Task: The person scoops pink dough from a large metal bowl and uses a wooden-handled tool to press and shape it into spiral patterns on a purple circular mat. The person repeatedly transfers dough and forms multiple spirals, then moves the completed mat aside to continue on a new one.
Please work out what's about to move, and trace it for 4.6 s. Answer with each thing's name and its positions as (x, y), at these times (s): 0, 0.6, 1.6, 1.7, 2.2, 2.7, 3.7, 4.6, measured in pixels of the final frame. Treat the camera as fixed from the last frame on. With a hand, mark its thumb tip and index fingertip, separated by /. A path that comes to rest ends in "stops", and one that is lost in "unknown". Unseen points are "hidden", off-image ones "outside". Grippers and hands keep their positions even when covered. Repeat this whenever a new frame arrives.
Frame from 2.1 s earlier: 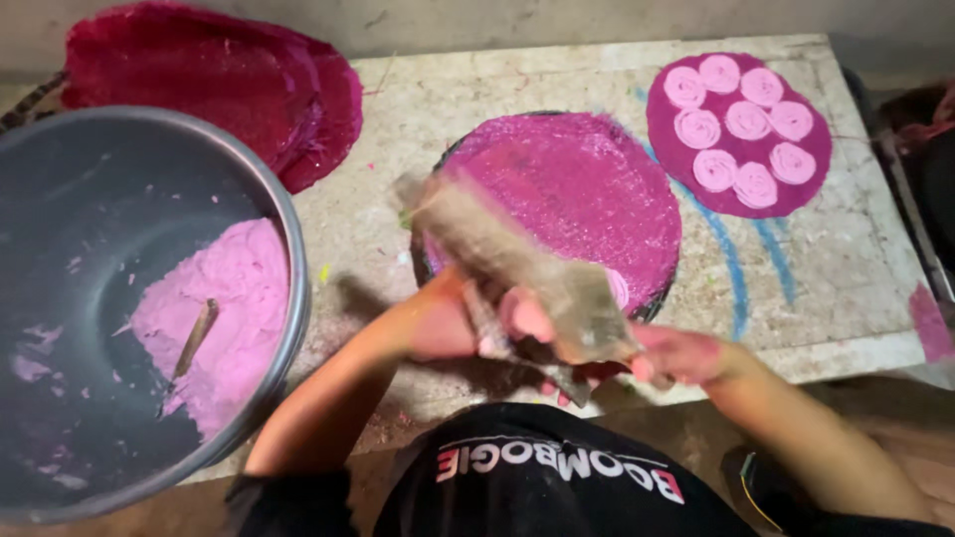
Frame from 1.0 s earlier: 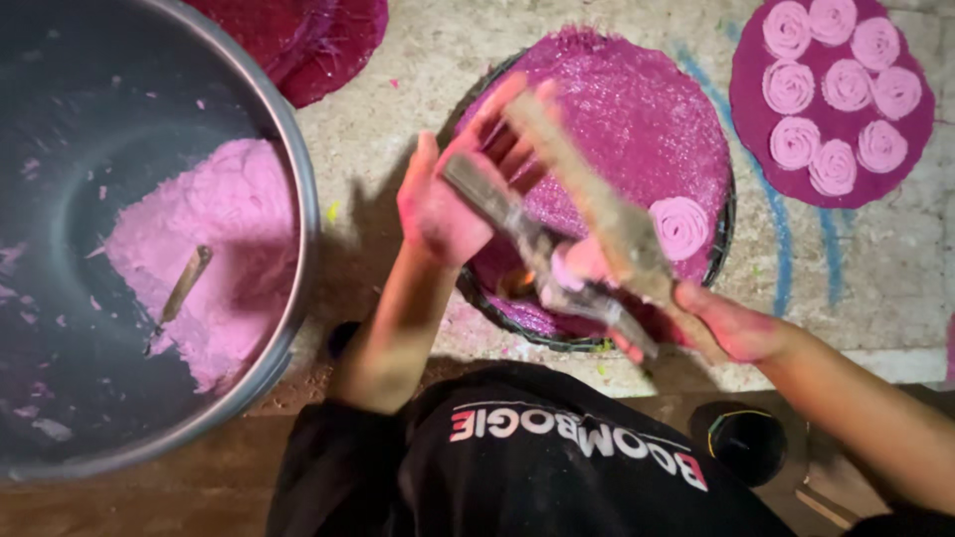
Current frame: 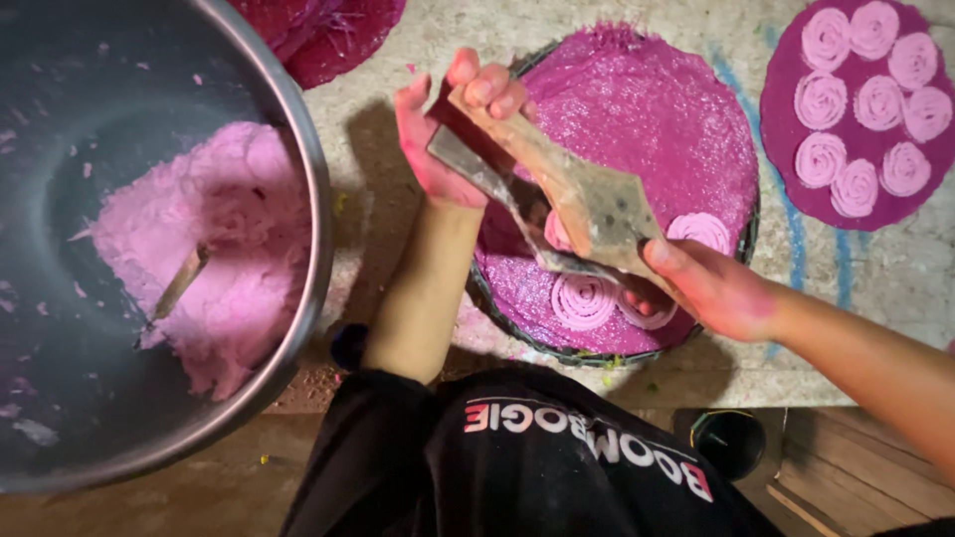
wooden dough press: (575, 212) (561, 210) (662, 273) (674, 284) (734, 244) (838, 237) (610, 234) (573, 212)
left hand: (424, 83)/(458, 90) (388, 77)/(430, 80) (435, 68)/(525, 88) (459, 70)/(546, 98) (560, 28)/(666, 50) (536, 304)/(552, 225) (436, 124)/(534, 85) (419, 109)/(472, 109)
right hand: (657, 244)/(619, 283) (643, 244)/(618, 296) (804, 317)/(723, 358) (817, 331)/(728, 368) (870, 303)/(751, 321) (847, 258)/(782, 256) (692, 256)/(644, 292) (657, 232)/(642, 288)

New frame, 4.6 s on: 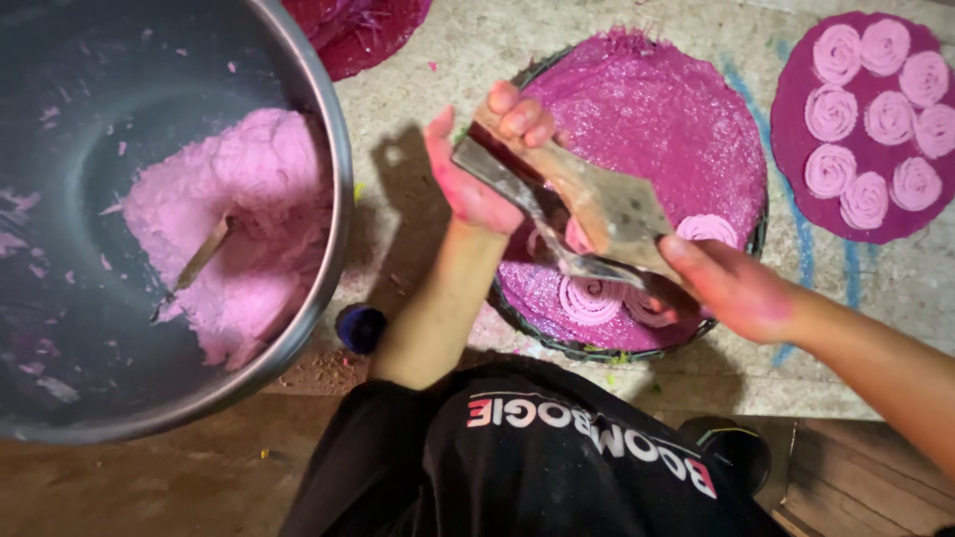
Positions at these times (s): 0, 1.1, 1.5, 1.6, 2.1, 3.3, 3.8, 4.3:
wooden dough press: (589, 216) (607, 184) (569, 237) (588, 245) (623, 175) (636, 170) (551, 165) (562, 180)
left hand: (443, 110)/(496, 111) (456, 63)/(518, 68) (406, 123)/(468, 124) (428, 130)/(492, 132) (473, 51)/(538, 53) (489, 54)/(551, 53) (383, 49)/(445, 52) (449, 138)/(480, 134)
right hand: (671, 239)/(653, 294) (678, 216)/(656, 262) (646, 255)/(635, 316) (673, 265)/(653, 324) (694, 203)/(685, 260) (707, 197)/(701, 260) (620, 185)/(622, 236) (637, 206)/(619, 245)

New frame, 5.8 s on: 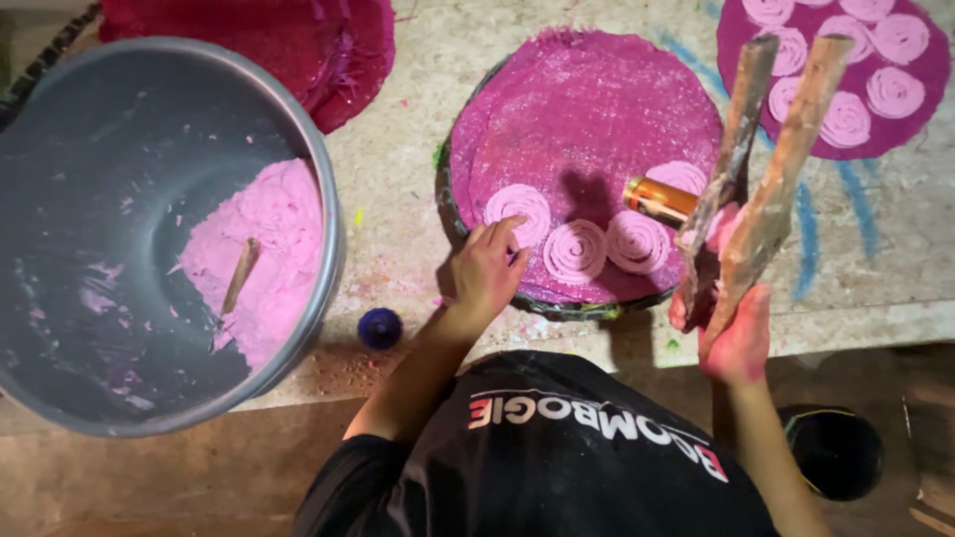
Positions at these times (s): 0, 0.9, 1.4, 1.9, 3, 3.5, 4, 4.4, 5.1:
wooden dough press: (734, 224) (771, 223) (592, 294) (392, 493) outside outside outside outside outside
round tray with purple mats: (585, 176) (578, 173) (554, 154) stops
wooden dough spatula: (239, 280) (239, 280) (239, 280) (239, 280) (139, 335) (135, 338) (130, 343) (125, 347) outside
left hand: (528, 252)/(525, 220) (452, 246)/(454, 239) (501, 338)/(479, 275) (380, 446)/(408, 426) outside outside outside outside outside
right hand: (776, 293)/(693, 269) (806, 298)/(731, 264) (630, 375)/(629, 334) outside/(430, 491) (144, 302)/(125, 286) (70, 283)/(93, 260) (178, 336)/(180, 324) (120, 344)/(129, 335) outside

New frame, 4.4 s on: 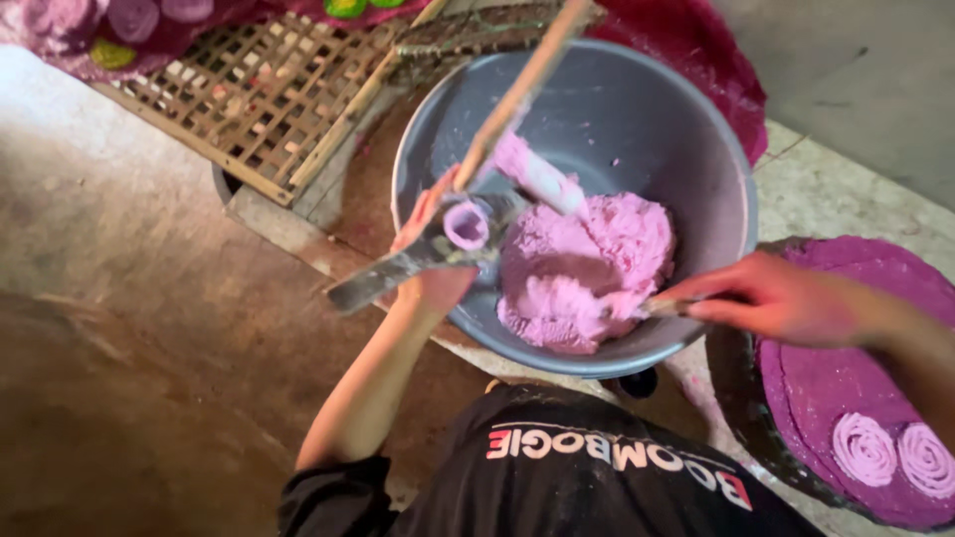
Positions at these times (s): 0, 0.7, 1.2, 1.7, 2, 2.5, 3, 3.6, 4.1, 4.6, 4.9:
wooden dough press: (472, 201) (494, 231) (486, 224) (507, 215) (477, 173) (446, 129) (757, 356) (846, 401) (869, 409) (821, 393) (829, 379)
wooden dough spatula: (645, 309) (609, 273) (605, 257) (571, 239) (575, 177) (550, 252) (577, 252) (619, 250) stops
left hand: (492, 233)/(468, 179) (522, 251)/(524, 240) (516, 248)/(502, 199) (529, 229)/(500, 167) (499, 186)/(456, 130) (477, 197)/(481, 165) (690, 384)/(687, 354) (795, 441)/(829, 398) (794, 291)/(890, 250) (757, 263)/(788, 255) (752, 244)/(777, 248)
right hand: (684, 314)/(652, 303) (728, 317)/(667, 265) (738, 308)/(685, 258) (628, 264)/(615, 242) (641, 240)/(616, 200) (603, 269)/(578, 239) (894, 396)/(898, 323) outside/(903, 397) (948, 503)/(831, 490) (895, 468)/(819, 462) (898, 451)/(818, 454)

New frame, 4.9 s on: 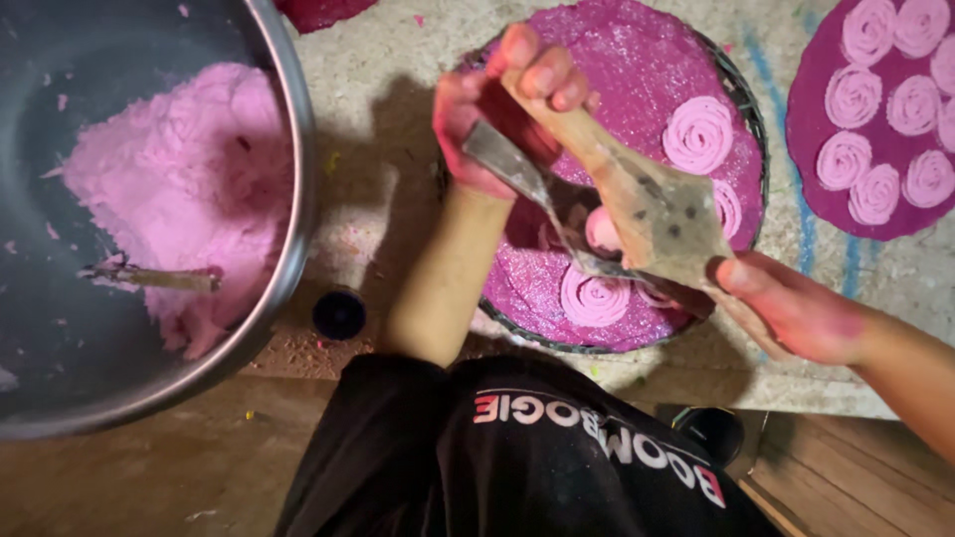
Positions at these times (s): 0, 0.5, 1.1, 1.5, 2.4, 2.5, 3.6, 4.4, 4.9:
wooden dough press: (634, 221) (683, 233) (742, 179) (743, 199) (604, 219) (613, 216) (698, 148) (669, 205) (803, 196)
left hand: (473, 84)/(508, 75) (515, 163)/(568, 129) (534, 235)/(557, 208) (268, 166)/(282, 138) (455, 98)/(482, 94) (458, 96)/(489, 84) (538, 208)/(555, 148) (563, 231)/(579, 163) (310, 174)/(315, 142)
right hand: (728, 266)/(666, 277) (797, 294)/(698, 294) (826, 275)/(721, 222) (849, 291)/(697, 241) (690, 250)/(650, 249) (692, 245)/(652, 250) (801, 197)/(709, 198) (713, 330)/(673, 257) (804, 334)/(731, 233)

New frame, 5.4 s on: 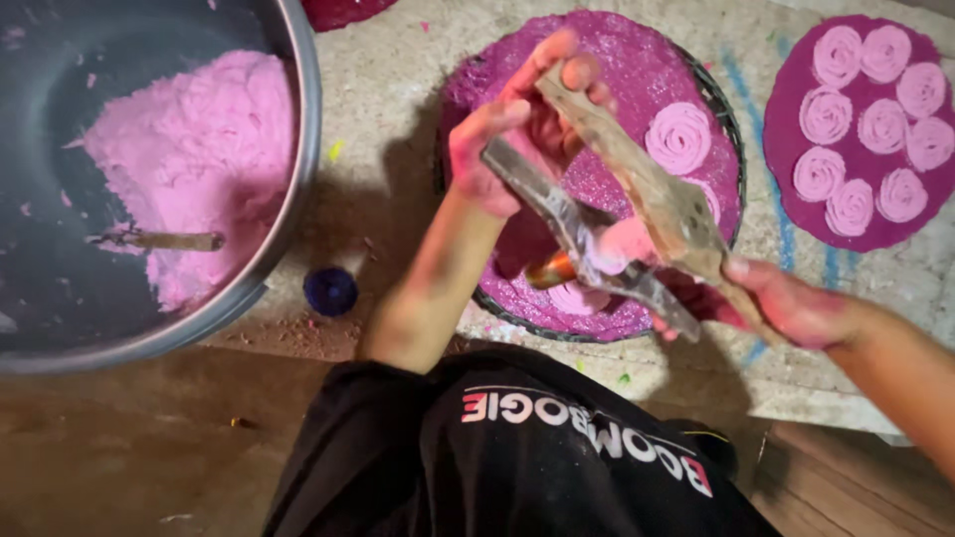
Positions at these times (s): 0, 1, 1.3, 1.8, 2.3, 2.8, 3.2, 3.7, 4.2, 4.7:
wooden dough press: (634, 231) (634, 198) (587, 180) (644, 191) (570, 208) (658, 176) (566, 164) (646, 220) (645, 154) (663, 138)
left hand: (501, 107)/(565, 53) (485, 61)/(524, 50) (434, 30)/(471, 30) (489, 49)/(537, 42) (400, 53)/(448, 58) (499, 21)/(552, 15) (387, 11)/(440, 13) (490, 75)/(540, 70) outside/(554, 14) (555, 184)/(569, 148)
right hand: (717, 256)/(651, 284) (720, 236)/(674, 274) (672, 222)/(631, 254) (730, 233)/(681, 272) (655, 241)/(619, 281) (739, 220)/(693, 260) (642, 205)/(621, 254) (732, 247)/(697, 297) (709, 200)/(669, 229) (717, 196)/(680, 215)

